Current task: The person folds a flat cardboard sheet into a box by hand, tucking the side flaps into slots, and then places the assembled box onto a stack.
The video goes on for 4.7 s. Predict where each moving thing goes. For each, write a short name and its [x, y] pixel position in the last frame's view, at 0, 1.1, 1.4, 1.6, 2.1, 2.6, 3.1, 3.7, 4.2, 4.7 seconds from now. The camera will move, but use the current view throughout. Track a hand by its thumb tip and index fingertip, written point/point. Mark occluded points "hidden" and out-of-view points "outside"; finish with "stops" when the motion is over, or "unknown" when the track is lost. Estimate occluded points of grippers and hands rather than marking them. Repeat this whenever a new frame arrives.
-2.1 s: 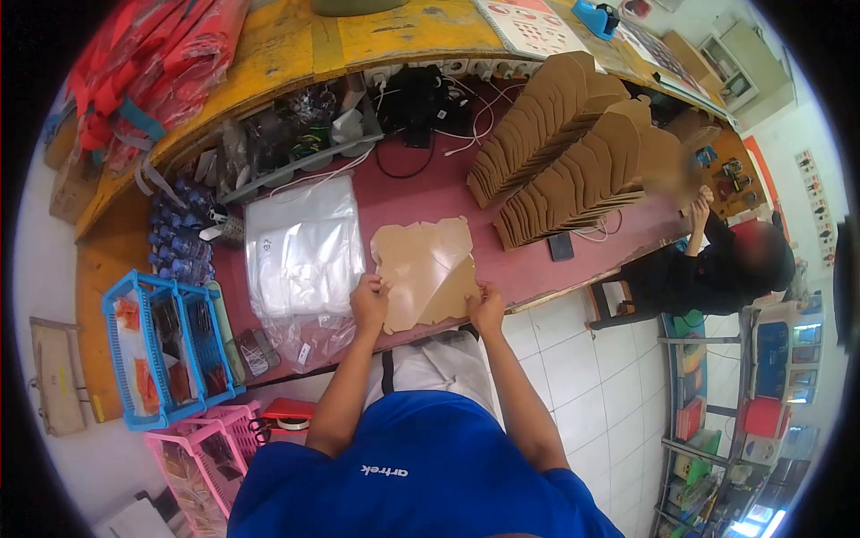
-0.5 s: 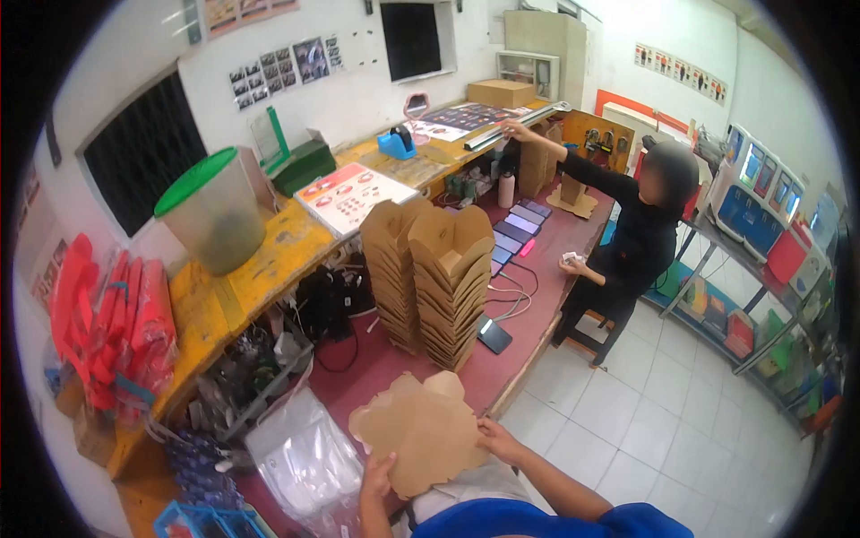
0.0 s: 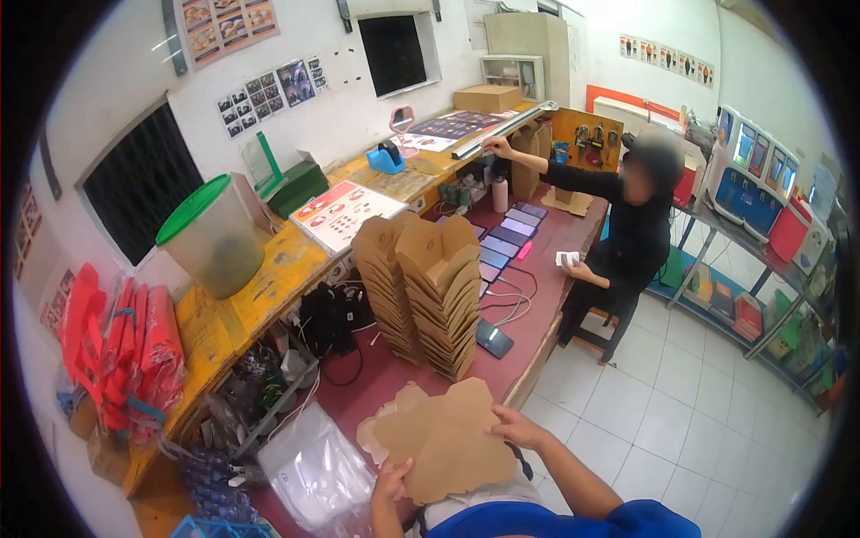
brown die-cut cardboard box sheet: [445, 441] [398, 425] [399, 424] [403, 427] [368, 442] [365, 440] [369, 438] [372, 417] stops
left hand: [409, 457]/[408, 443] [363, 468]/[386, 434] [399, 465]/[391, 441] [401, 469]/[394, 447] [370, 473]/[369, 463] [382, 471]/[376, 458] [384, 462]/[383, 449] [380, 435]/[388, 425] [372, 436]/[383, 424] [370, 440]/[379, 428]
right hand: [486, 429]/[478, 413] [447, 460]/[410, 456] [450, 467]/[422, 454] [459, 466]/[438, 450] [526, 387]/[522, 377] [510, 404]/[506, 397] [525, 340]/[544, 328] [543, 341]/[534, 341] [534, 345]/[526, 348] [529, 362]/[524, 363]

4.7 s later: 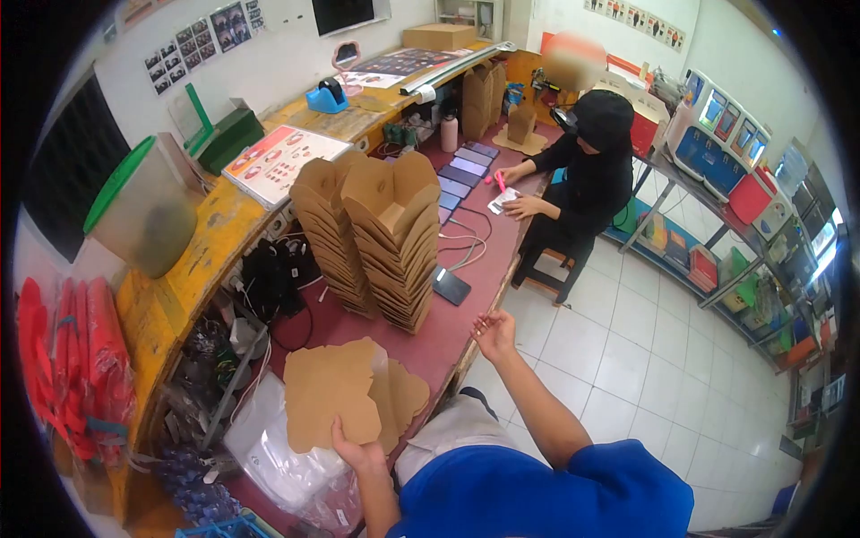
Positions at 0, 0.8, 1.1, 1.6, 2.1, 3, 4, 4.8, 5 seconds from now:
brown die-cut cardboard box sheet: [331, 393] [321, 398] [318, 410] [323, 402] [330, 393] [353, 406] [441, 401] [422, 394] [423, 389]
left hand: [335, 414]/[341, 398] [324, 421]/[329, 406] [323, 431]/[327, 416] [329, 422]/[333, 407] [332, 414]/[337, 399] [364, 424]/[370, 413] [440, 413]/[445, 405] [405, 436]/[410, 420] [408, 427]/[411, 410]
right hand: [492, 310]/[487, 311] [506, 271]/[505, 275] [505, 273]/[503, 271] [494, 281]/[492, 279] [498, 278]/[498, 278] [493, 298]/[498, 292] [443, 378]/[455, 379] [478, 339]/[482, 312] [480, 336]/[475, 315]

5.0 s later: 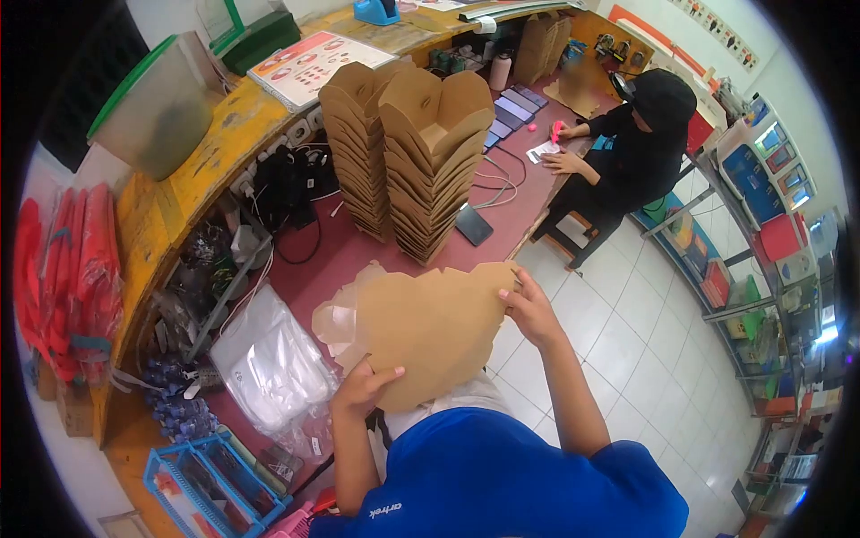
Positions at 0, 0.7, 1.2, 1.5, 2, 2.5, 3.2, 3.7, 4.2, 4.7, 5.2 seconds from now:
brown die-cut cardboard box sheet: [427, 331] [357, 332] [350, 321] [392, 328] [417, 324] [418, 321] [427, 331] [429, 333] [467, 372] [541, 408] [555, 399]
left hand: [403, 369]/[409, 351] [252, 367]/[290, 326] [313, 358]/[303, 332] [351, 353]/[344, 325] [379, 345]/[370, 325] [385, 344]/[381, 326] [399, 345]/[386, 322] [396, 355]/[388, 334] [449, 405]/[432, 389] [520, 437]/[503, 422] [539, 426]/[520, 412]
right hand: [500, 287]/[498, 262] [425, 387]/[407, 391] [457, 318]/[440, 310] [449, 298]/[462, 249] [469, 303]/[462, 288] [473, 298]/[464, 278] [480, 300]/[471, 288] [508, 326]/[499, 315] [526, 340]/[520, 341] [576, 377]/[553, 365] [585, 370]/[565, 358]

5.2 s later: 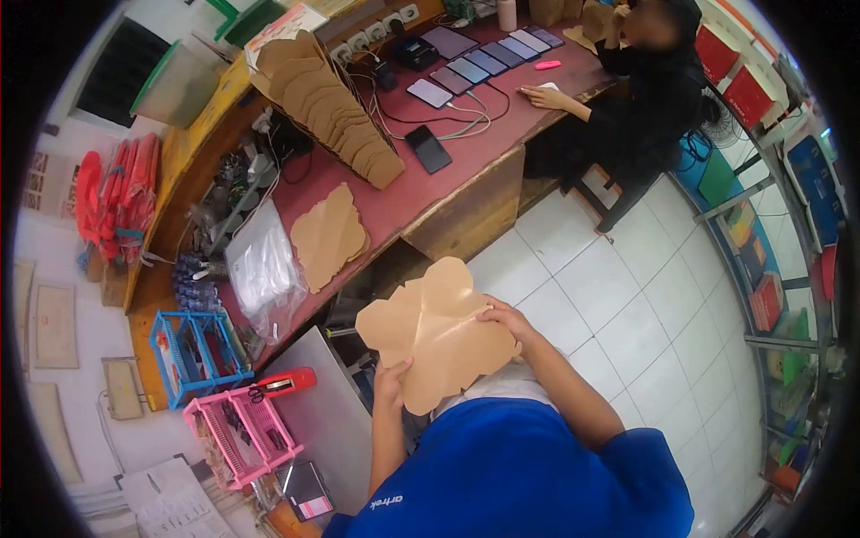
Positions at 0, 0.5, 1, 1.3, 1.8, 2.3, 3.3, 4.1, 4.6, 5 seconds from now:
brown die-cut cardboard box sheet: [438, 335] [420, 329] [381, 328] [409, 296] [426, 293] [369, 276] [410, 228] [399, 220] [341, 237] [311, 235]
left hand: [411, 356]/[403, 335] [399, 354]/[390, 336] [368, 358]/[359, 344] [379, 325]/[370, 306] [389, 304]/[368, 282] [366, 282]/[370, 259] [441, 303]/[449, 264] [376, 263]/[362, 236] [309, 244]/[311, 228] [285, 244]/[287, 229]
right hand: [477, 314]/[465, 295] [481, 291]/[474, 287] [468, 232]/[474, 241] [481, 229]/[486, 243] [464, 247]/[459, 223] [424, 300]/[386, 296] [452, 238]/[450, 225] [445, 193]/[444, 186] [369, 209]/[370, 202] [334, 215]/[338, 198]

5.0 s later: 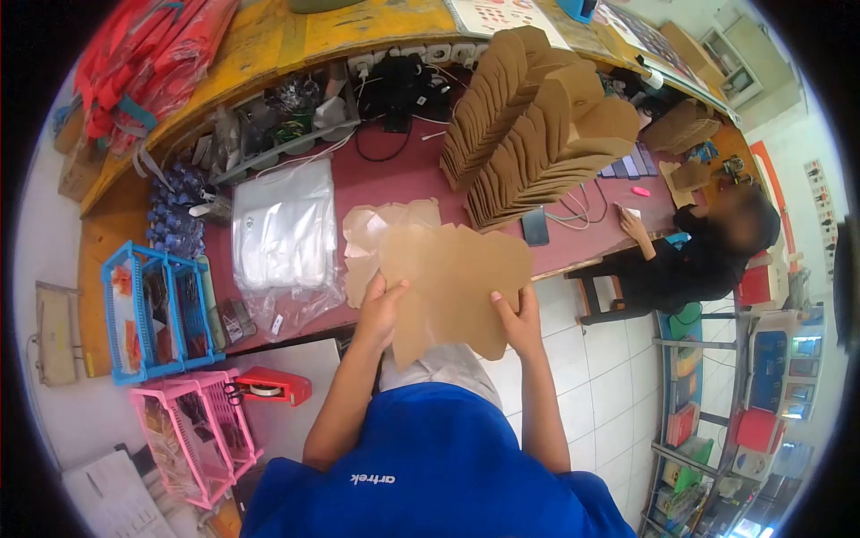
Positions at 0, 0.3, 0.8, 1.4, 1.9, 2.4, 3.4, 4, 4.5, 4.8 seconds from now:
brown die-cut cardboard box sheet: [451, 289] [425, 299] [377, 244] [388, 206] [399, 201] [408, 230] [453, 235] [457, 252] [465, 246] [472, 248]
left hand: [407, 280]/[405, 254] [377, 276]/[382, 254] [362, 258]/[367, 229] [362, 251]/[348, 216] [341, 255]/[339, 219] [322, 249]/[330, 217] [446, 201]/[445, 194] [438, 196]/[440, 201] [451, 192]/[449, 190] [457, 188]/[455, 190]
right hand: [498, 289]/[503, 268] [487, 270]/[493, 246] [423, 284]/[395, 267] [428, 269]/[430, 242] [484, 212]/[486, 191] [477, 233]/[459, 198] [467, 214]/[467, 206] [456, 205]/[457, 199] [466, 200]/[473, 198] [477, 200]/[477, 196]

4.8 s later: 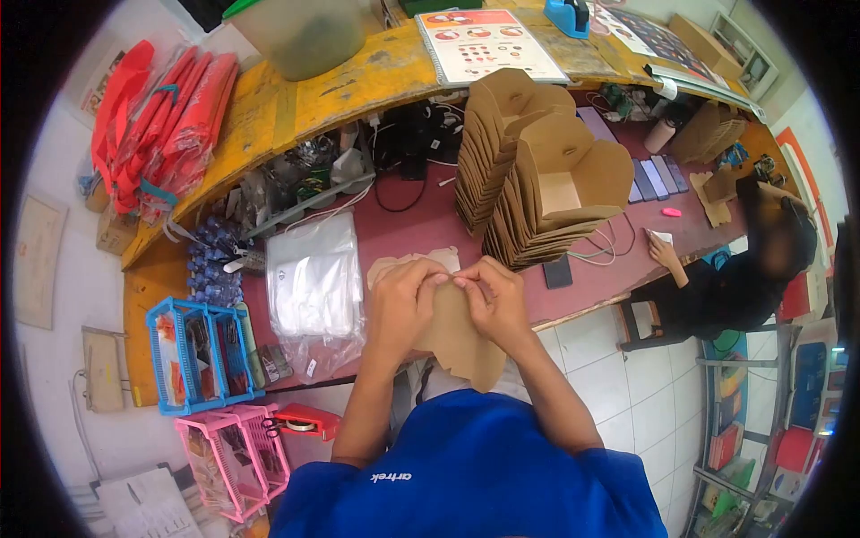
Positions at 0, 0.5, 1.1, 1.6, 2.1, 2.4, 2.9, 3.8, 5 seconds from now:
brown die-cut cardboard box sheet: [454, 328] [451, 300] [434, 313] [434, 319] [424, 318] [415, 312] [425, 301] [423, 290] [488, 353]
left hand: [436, 272]/[435, 273] [430, 266]/[420, 248] [420, 286]/[426, 265] [412, 284]/[420, 261] [403, 287]/[411, 264] [399, 285]/[404, 264] [418, 285]/[423, 267] [387, 288]/[379, 269] [451, 322]/[457, 315]
right hand: [461, 278]/[461, 274] [481, 259]/[483, 256] [477, 284]/[459, 273] [467, 282]/[449, 269] [461, 278]/[435, 271] [454, 281]/[431, 273] [450, 270]/[451, 262] [484, 293]/[481, 285] [486, 306]/[485, 300]

